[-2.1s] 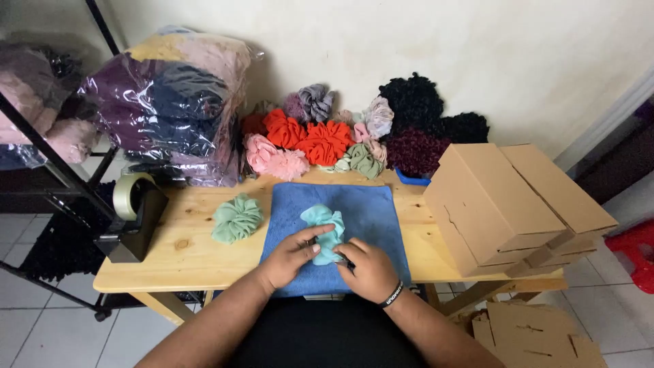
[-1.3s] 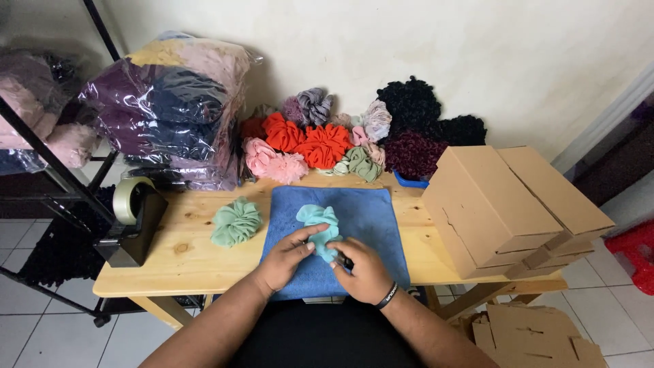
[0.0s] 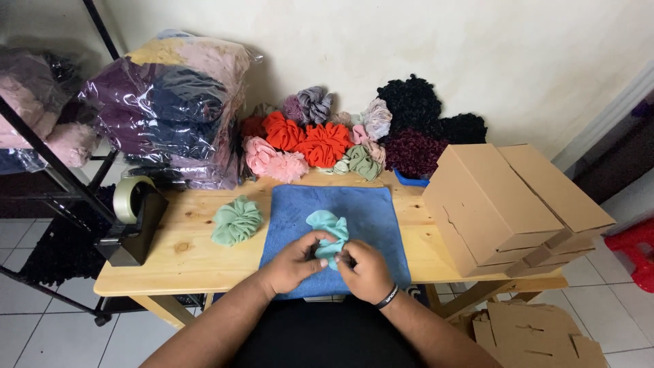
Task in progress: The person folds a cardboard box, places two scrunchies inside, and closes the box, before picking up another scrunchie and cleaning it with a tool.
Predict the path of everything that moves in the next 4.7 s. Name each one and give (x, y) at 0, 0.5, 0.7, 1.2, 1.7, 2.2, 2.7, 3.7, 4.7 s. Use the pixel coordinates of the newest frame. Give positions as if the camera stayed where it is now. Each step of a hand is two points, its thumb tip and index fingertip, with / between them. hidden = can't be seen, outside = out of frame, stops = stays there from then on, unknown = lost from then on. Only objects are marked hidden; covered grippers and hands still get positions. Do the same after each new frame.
black thread snips: (347, 260) (349, 253) (345, 259) (350, 255) (358, 251) (352, 259) (354, 260) (346, 263) (343, 260)
left hand: (329, 262)/(334, 246) (325, 255)/(337, 235) (320, 249)/(333, 230) (315, 244)/(329, 227) (330, 270)/(346, 263) (317, 248)/(329, 227) (325, 252)/(336, 234) (325, 256)/(335, 240) (320, 254)/(332, 233)
right hand: (339, 255)/(347, 261) (346, 251)/(338, 241) (334, 256)/(328, 241) (336, 265)/(337, 241) (346, 250)/(353, 258) (346, 260)/(335, 243) (346, 262)/(338, 240) (337, 262)/(339, 256) (337, 256)/(328, 251)

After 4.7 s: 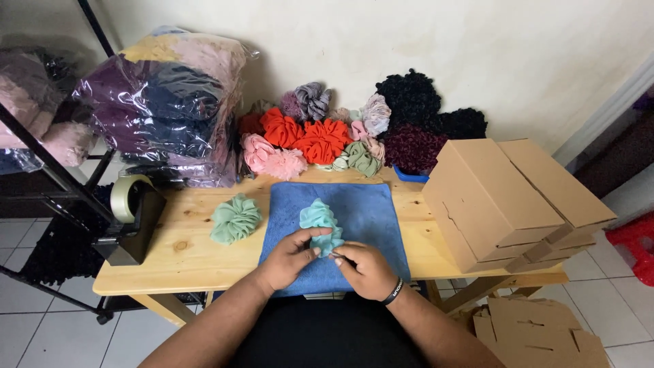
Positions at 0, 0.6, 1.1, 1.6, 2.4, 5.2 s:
turquoise scrunchie: (321, 225) (317, 243) (240, 188) (239, 195) (220, 193) (211, 200)
black thread snips: (342, 258) (361, 237) (359, 242) (357, 243) (401, 220) (415, 233)
foldable cardboard mailer box: (533, 333) (533, 333) (533, 333) (533, 333) (533, 333) (483, 73)
left hand: (319, 252)/(331, 230) (314, 241)/(311, 217) (246, 208)/(251, 205) (251, 207)/(247, 190) (245, 222)/(246, 188) (262, 224)/(244, 181)
right hand: (336, 253)/(328, 249) (354, 242)/(349, 224) (351, 245)/(344, 229) (349, 247)/(343, 231) (399, 224)/(403, 207) (627, 152)/(620, 130)

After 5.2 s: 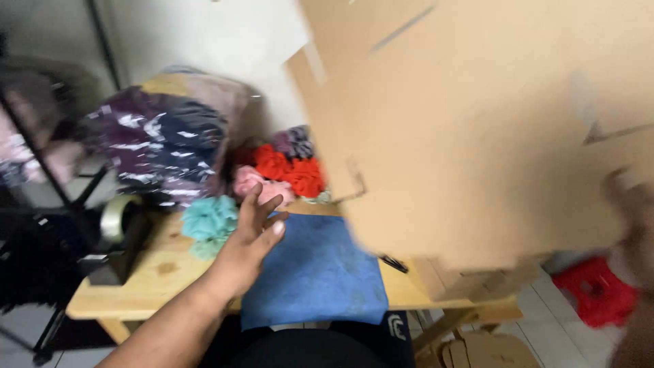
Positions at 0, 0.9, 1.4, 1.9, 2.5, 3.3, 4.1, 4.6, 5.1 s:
black thread snips: (393, 264) (393, 264) (393, 264) (395, 247) hidden hidden hidden hidden (428, 250)
foldable cardboard mailer box: (470, 128) (334, 267) (335, 265) (332, 267) (329, 266) (328, 269) (332, 263) (329, 267) (328, 269)
left hand: (278, 228)/(261, 189) (264, 266)/(254, 241) (294, 271)/(294, 246) (300, 255)/(295, 229) (277, 230)/(272, 206) (295, 263)/(290, 239) (292, 224)/(280, 212) (279, 252)/(261, 222) (291, 235)/(280, 221)
right hand: (577, 206)/(572, 188) (415, 296)/(400, 310) (399, 282)/(398, 278) (397, 254)/(391, 243) (383, 254)/(385, 245) (385, 260)/(389, 246) (384, 245)/(380, 230) (378, 255)/(382, 238) (364, 245)/(370, 233)

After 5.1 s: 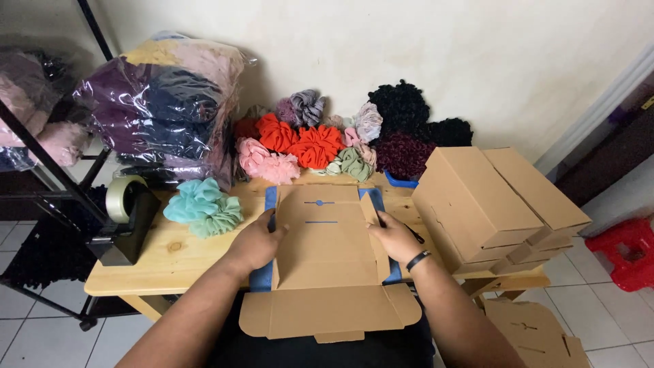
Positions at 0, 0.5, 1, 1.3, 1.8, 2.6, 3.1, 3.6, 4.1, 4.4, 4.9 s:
turquoise scrunchie: (194, 201) (194, 201) (194, 201) (194, 201) (194, 201) (194, 201) (194, 201) (207, 194) (344, 224) (348, 242) (339, 224)
sage green scrunchie: (219, 218) (219, 218) (219, 218) (219, 218) (219, 218) (219, 218) (219, 218) (219, 218) (219, 218) (241, 206) (306, 208)
foldable cardboard mailer box: (325, 256) (326, 257) (326, 256) (327, 263) (326, 269) (326, 266) (324, 253) stops
left hand: (284, 224)/(273, 211) (283, 223)/(282, 210) (275, 207)/(265, 199) (265, 203)/(279, 207) (288, 224)/(293, 214) (300, 231)/(285, 191) (287, 225)/(273, 192) (201, 210)/(196, 192) (310, 228)/(311, 205) (242, 229)/(239, 203) (296, 238)/(302, 206)
right hand: (362, 226)/(370, 213) (368, 221)/(366, 215) (370, 215)/(372, 204) (377, 207)/(373, 202) (355, 228)/(353, 215) (357, 227)/(366, 197) (379, 218)/(381, 205) (409, 241)/(407, 227) (360, 250)/(358, 220) (346, 261)/(335, 244) (347, 246)/(339, 220)

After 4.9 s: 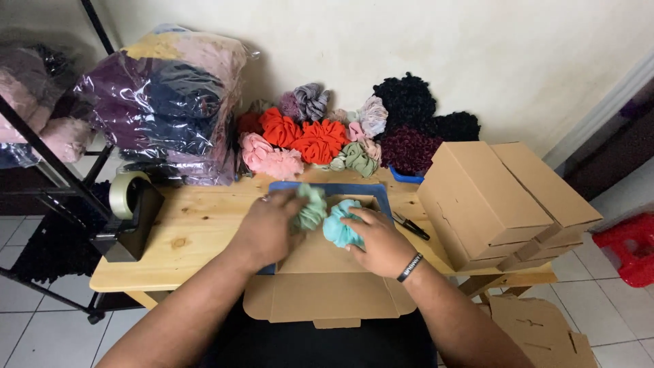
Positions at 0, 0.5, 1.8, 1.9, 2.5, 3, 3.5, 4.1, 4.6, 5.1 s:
turquoise scrunchie: (342, 224) (306, 230) stops
sage green scrunchie: (309, 206) (356, 234) stops
foldable cardboard mailer box: (327, 256) (331, 252) (330, 254) (336, 251) (324, 235) (337, 217) (325, 221) (329, 226) (328, 211) (330, 207)
left hand: (299, 237)/(305, 204) (268, 260)/(282, 205) (303, 201)/(306, 201) (296, 200)/(297, 205) (263, 241)/(254, 224) (268, 198)/(262, 188) (287, 235)/(274, 216) (281, 213)/(286, 214) (278, 204)/(274, 193) (282, 203)/(283, 194)
right hand: (351, 245)/(343, 218) (393, 261)/(386, 218) (397, 309)/(396, 317) (404, 294)/(397, 307) (379, 249)/(384, 220) (392, 202)/(377, 183) (360, 170)/(347, 156) (373, 222)/(374, 216) (381, 210)/(380, 204) (371, 203)/(369, 194)

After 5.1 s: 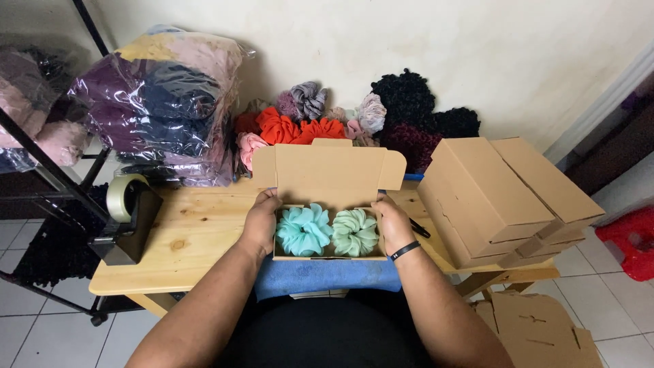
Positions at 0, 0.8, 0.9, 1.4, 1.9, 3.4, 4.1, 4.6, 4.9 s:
foldable cardboard mailer box: (328, 206) (329, 207) (330, 210) (329, 217) (329, 227) stops
left hand: (280, 203)/(281, 193) (264, 189)/(277, 187) (272, 194)/(281, 181) (271, 198)/(278, 194) (273, 207)/(284, 201) (315, 245)/(315, 234) (315, 246)/(317, 235) (320, 244)/(318, 241) (325, 259)/(328, 234)
right hand: (370, 201)/(368, 193) (398, 188)/(391, 190) (389, 189)/(389, 192) (376, 197)/(368, 185) (379, 204)/(372, 200) (349, 241)/(347, 230) (348, 242)/(347, 232) (347, 240)/(346, 241) (344, 253)/(339, 239)

